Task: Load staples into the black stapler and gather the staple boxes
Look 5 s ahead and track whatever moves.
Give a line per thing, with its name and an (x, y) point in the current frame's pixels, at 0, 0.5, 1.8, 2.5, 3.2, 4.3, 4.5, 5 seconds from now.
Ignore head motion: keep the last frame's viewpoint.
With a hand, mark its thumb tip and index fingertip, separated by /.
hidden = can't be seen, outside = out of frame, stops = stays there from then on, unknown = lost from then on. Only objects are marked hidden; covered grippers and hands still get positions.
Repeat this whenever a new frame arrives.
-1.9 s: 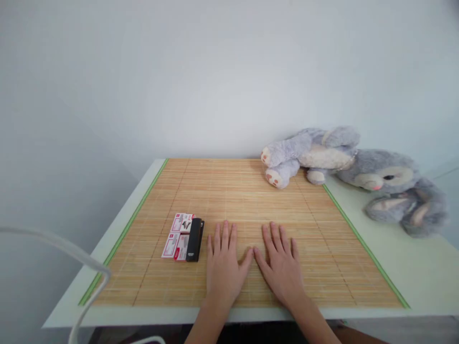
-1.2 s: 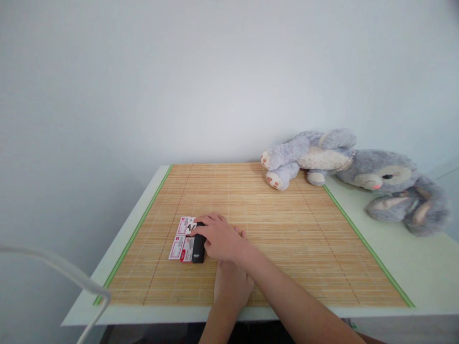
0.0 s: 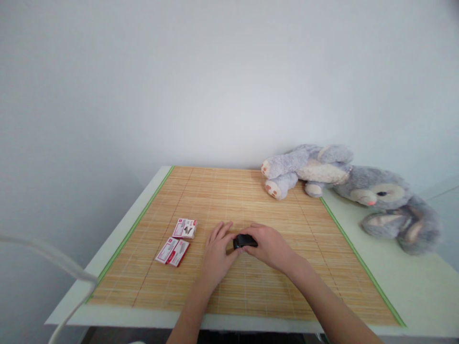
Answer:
black stapler: (246, 241) (256, 239) (260, 234) stops
white staple box with red logo: (178, 252) (178, 252) (203, 256) (252, 262) (253, 260) (248, 260) (250, 260) (255, 262)
strip of metal staples: hidden hidden hidden hidden hidden (254, 255) (258, 255) (261, 262)
left hand: (239, 248)/(240, 238) (236, 246)/(235, 237) (196, 268)/(201, 253) (243, 271)/(248, 243) (230, 269)/(234, 257) (232, 270)/(235, 256) (232, 269)/(235, 256) (236, 273)/(239, 256)
right hand: (246, 246)/(241, 239) (275, 234)/(273, 226) (284, 263)/(280, 259) (265, 258)/(263, 273) (266, 267)/(260, 251) (259, 253)/(257, 257) (263, 258)/(263, 261) (276, 271)/(269, 256)

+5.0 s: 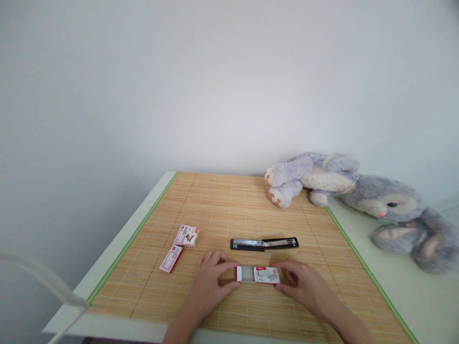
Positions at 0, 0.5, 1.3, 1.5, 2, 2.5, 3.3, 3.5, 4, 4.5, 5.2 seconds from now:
black stapler: (264, 245) (264, 245) (263, 259) (262, 258) (262, 258) (261, 259) (270, 259) (262, 259) (251, 258) (257, 256) (274, 254)
white staple box with red logo: (258, 274) (258, 277) (258, 279) (258, 279) (258, 279) (258, 279) (258, 279) (258, 279) (258, 279) (258, 279) (243, 264)
strip of metal staples: (265, 274) (259, 267) (251, 256) (251, 257) (250, 257) hidden hidden hidden hidden hidden hidden
left hand: (238, 286)/(241, 267) (251, 295)/(250, 269) (240, 268)/(242, 255) (240, 268)/(242, 255) (240, 269)/(243, 254) (240, 269)/(243, 254) (240, 267)/(243, 254) (240, 268)/(243, 255) (241, 269)/(243, 256) (237, 262)/(239, 247) (241, 274)/(251, 247)
right hand: (281, 285)/(273, 268) (268, 288)/(259, 269) (252, 257)/(249, 257) (251, 258)/(249, 261) (253, 260)/(248, 260) (255, 268)/(251, 267) (295, 261)/(291, 254) (278, 257)/(277, 251) (249, 264)/(250, 258) (264, 264)/(259, 250) (272, 259)/(273, 249)

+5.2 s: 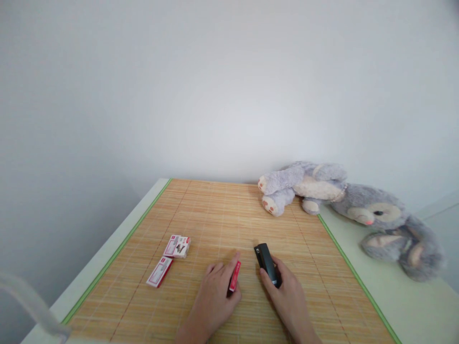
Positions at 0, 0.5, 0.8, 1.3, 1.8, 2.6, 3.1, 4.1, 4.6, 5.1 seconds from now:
black stapler: (266, 265) (263, 273) (257, 274) (250, 273) stops
white staple box with red logo: (235, 276) (227, 283) (233, 281) (237, 281) (237, 280) (237, 280) hidden hidden hidden hidden
pink-bordered staple box: (171, 246) (171, 246) (171, 246) (171, 246) (171, 246) (184, 246) (234, 278) (238, 282) stops
pink-bordered staple box: (160, 271) (160, 271) (160, 271) (160, 271) (160, 271) (160, 271) (160, 271) (160, 271) (160, 271) (198, 272)
left hand: (233, 287)/(244, 258) (227, 304)/(230, 269) (234, 302)/(236, 268) (238, 298)/(244, 267) (184, 263)/(182, 252) (189, 257)/(180, 246) (237, 288)/(232, 271) (235, 278)/(237, 288) (208, 273)/(205, 266) (203, 275)/(197, 264)
right hand: (265, 270)/(266, 259) (265, 302)/(265, 266) (262, 303)/(255, 272) (252, 302)/(247, 269) (255, 308)/(257, 264) (255, 308)/(255, 266) (255, 308)/(254, 267) (248, 302)/(245, 278) (250, 305)/(247, 272) (249, 305)/(246, 278)

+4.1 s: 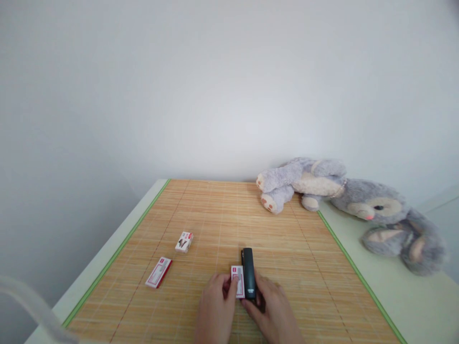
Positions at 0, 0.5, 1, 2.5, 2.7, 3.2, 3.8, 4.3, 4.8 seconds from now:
black stapler: (248, 272) (248, 273) (249, 273) (248, 273) (248, 273) (249, 273) (249, 273) (250, 272) (309, 271)
pink-bordered staple box: (159, 272) (159, 272) (197, 272) (237, 281) (237, 281) (237, 281) (237, 281) (240, 274) (299, 275)
small box with staple remover picture: (184, 242) (184, 242) (184, 242) (186, 242) (205, 243) (237, 255) (237, 255) (238, 255) (291, 255)
left hand: (234, 277)/(237, 287) (207, 273)/(204, 265) (202, 275)/(196, 264) (179, 238)/(179, 239) (203, 238)/(203, 237) (236, 250)/(236, 246) (227, 249)/(225, 242) (241, 278)/(230, 255) (307, 289)/(282, 253)
right hand: (248, 300)/(245, 276) (250, 303)/(246, 271) (249, 303)/(246, 276) (247, 303)/(248, 267) (246, 301)/(249, 265) (247, 301)/(245, 271) (247, 303)/(245, 267) (251, 300)/(244, 275) (313, 298)/(302, 281)

